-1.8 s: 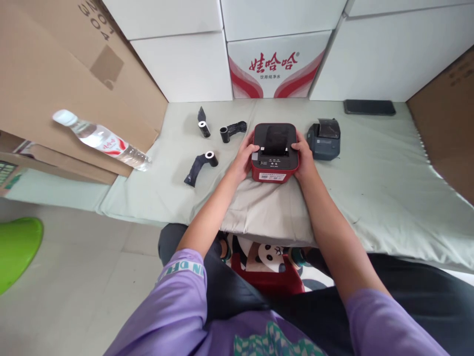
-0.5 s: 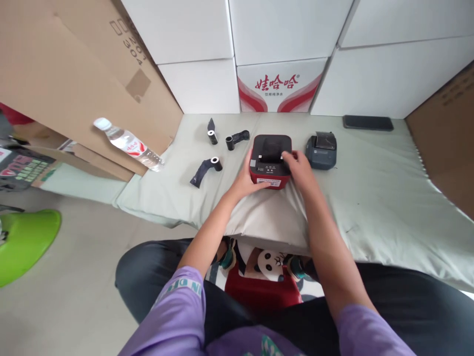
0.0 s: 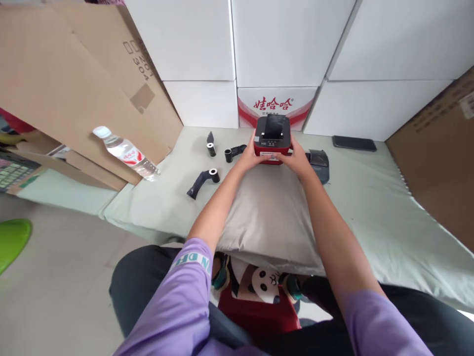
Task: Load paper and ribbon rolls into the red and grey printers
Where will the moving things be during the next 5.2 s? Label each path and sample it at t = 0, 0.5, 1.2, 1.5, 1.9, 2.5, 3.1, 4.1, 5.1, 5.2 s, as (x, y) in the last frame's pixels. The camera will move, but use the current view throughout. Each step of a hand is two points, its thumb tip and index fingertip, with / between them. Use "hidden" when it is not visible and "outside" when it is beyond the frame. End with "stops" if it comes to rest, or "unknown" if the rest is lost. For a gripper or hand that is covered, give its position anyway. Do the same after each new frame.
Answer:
small grey printer: (318, 166) (312, 159) (291, 168) (271, 181) (272, 187) stops
left hand: (275, 158)/(264, 129) (270, 178)/(262, 161) (261, 163)/(265, 168) (264, 163)/(264, 177) (260, 171)/(265, 172) (262, 174)/(266, 172) (260, 180)/(264, 174) (256, 190)/(263, 179) (257, 180)/(263, 168) (259, 176)/(264, 165)
right hand: (270, 157)/(280, 133) (296, 158)/(319, 141) (279, 182)/(307, 157) (258, 194)/(283, 165) (281, 172)/(295, 158) (297, 169)/(294, 167) (296, 169)/(293, 167) stops

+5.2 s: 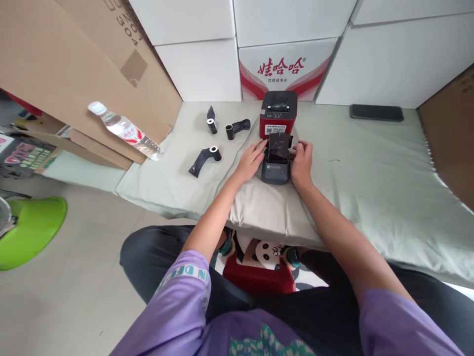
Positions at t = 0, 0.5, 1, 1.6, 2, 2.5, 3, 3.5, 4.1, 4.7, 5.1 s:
black ribbon roll with white core: hidden hidden hidden (280, 165) (255, 135) (193, 134) (195, 139) (196, 143) (202, 136) stops
black ribbon roll with white core: (212, 155) (212, 155) (212, 155) (212, 155) (212, 155) (212, 155) (212, 155) (212, 155) (212, 155) (212, 148) (275, 145)
left hand: (261, 152)/(267, 141) (280, 143)/(281, 150) (270, 147)/(279, 137) (276, 156)/(282, 153) (250, 140)/(248, 130) (200, 138)/(192, 137) unknown

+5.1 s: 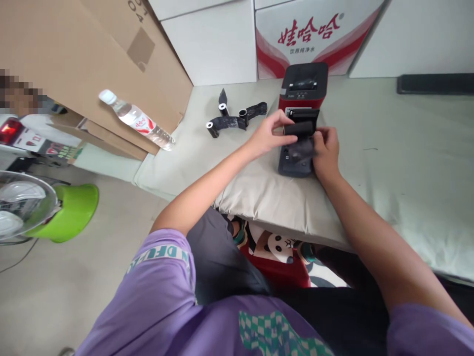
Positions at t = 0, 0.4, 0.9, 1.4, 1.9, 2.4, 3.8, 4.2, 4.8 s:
small grey printer: (298, 153) (297, 152) (298, 151) (298, 155) (295, 156) (295, 155) (365, 116) (361, 116) (364, 120)
black ribbon roll with white core: (298, 132) (301, 142) (303, 145) hidden hidden hidden hidden hidden hidden
left hand: (296, 132)/(290, 125) (300, 144)/(298, 134) (296, 137)/(296, 145) (301, 152)/(296, 152) (292, 143)/(293, 132) (292, 149)/(292, 133) (277, 149)/(288, 140) (277, 148)/(287, 137) (289, 96)/(294, 95)
right hand: (316, 130)/(314, 132) (315, 128)/(314, 131) (317, 129)/(314, 129) (316, 128)/(306, 125) (303, 141)/(300, 134) (299, 145)/(299, 133) (340, 136)/(385, 114) (348, 122)/(386, 91) (295, 116)/(319, 97)

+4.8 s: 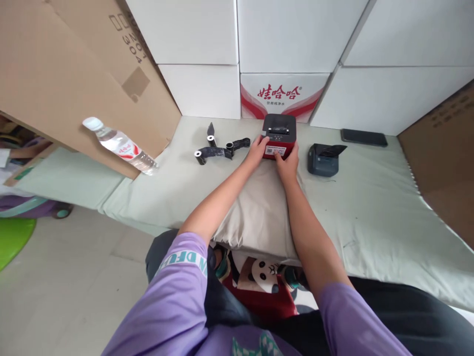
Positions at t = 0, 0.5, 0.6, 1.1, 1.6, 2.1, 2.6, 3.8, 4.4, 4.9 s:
red printer with black top: (278, 136) (279, 168) stops
left hand: (268, 137)/(272, 136) (262, 172)/(269, 165) (262, 177)/(268, 167) (262, 174)/(267, 165) (267, 182)/(263, 162) (265, 184)/(263, 163) (267, 189)/(262, 166) (262, 187)/(260, 171) stops
right hand: (273, 152)/(290, 140) (275, 188)/(291, 169) (274, 192)/(290, 174) (272, 193)/(292, 174) unknown

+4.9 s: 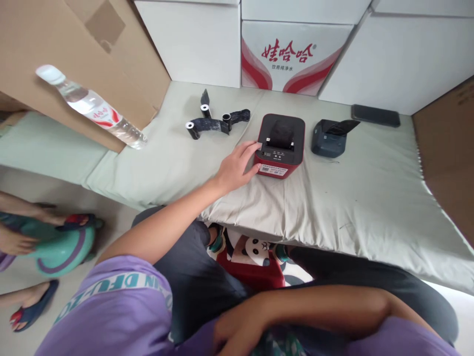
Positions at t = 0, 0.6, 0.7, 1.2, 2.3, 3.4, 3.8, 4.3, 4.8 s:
red printer with black top: (280, 145) (281, 146) (280, 147) (280, 146) (278, 140) (241, 139) stops
white roll with black strip: hidden hidden hidden hidden (286, 152) (204, 117) (204, 144) stops
left hand: (258, 165)/(262, 147) (249, 165)/(261, 146) (249, 164)/(261, 147) (250, 159)/(261, 149) (261, 176)/(272, 156) (283, 222)/(292, 221) (274, 224)/(279, 228) (275, 204)/(270, 208) (262, 195)/(260, 200)
right hand: outside (276, 173)/(301, 148) (274, 173)/(299, 148) (272, 174)/(298, 147) (277, 135)/(274, 136) (210, 112)/(202, 102) (206, 147)/(207, 138) (214, 106)/(215, 103) (208, 111)/(208, 104)

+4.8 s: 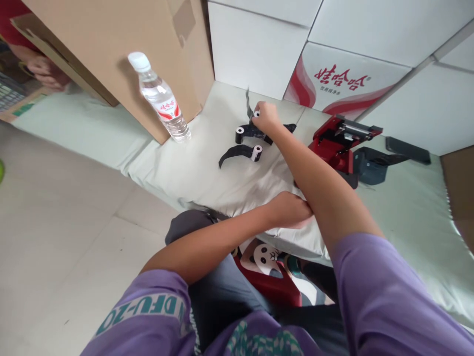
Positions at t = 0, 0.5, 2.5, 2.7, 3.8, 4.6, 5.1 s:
red printer with black top: (337, 150) (337, 150) (344, 165) (344, 170) (345, 174) (343, 172) (336, 130)
black ribbon roll with white core: (256, 116) (356, 137) (337, 148) hidden hidden hidden hidden
left hand: (305, 212)/(300, 215) (305, 214)/(301, 216) (311, 179)/(321, 164) (312, 171)/(322, 160) (345, 162)/(344, 162) (317, 169)/(318, 151) unknown
right hand: (255, 118)/(254, 112) (347, 152)/(350, 140) (369, 122)/(345, 134) (370, 141)/(344, 143) (364, 169)/(336, 163) (346, 189)/(352, 165) (319, 149)/(332, 140)

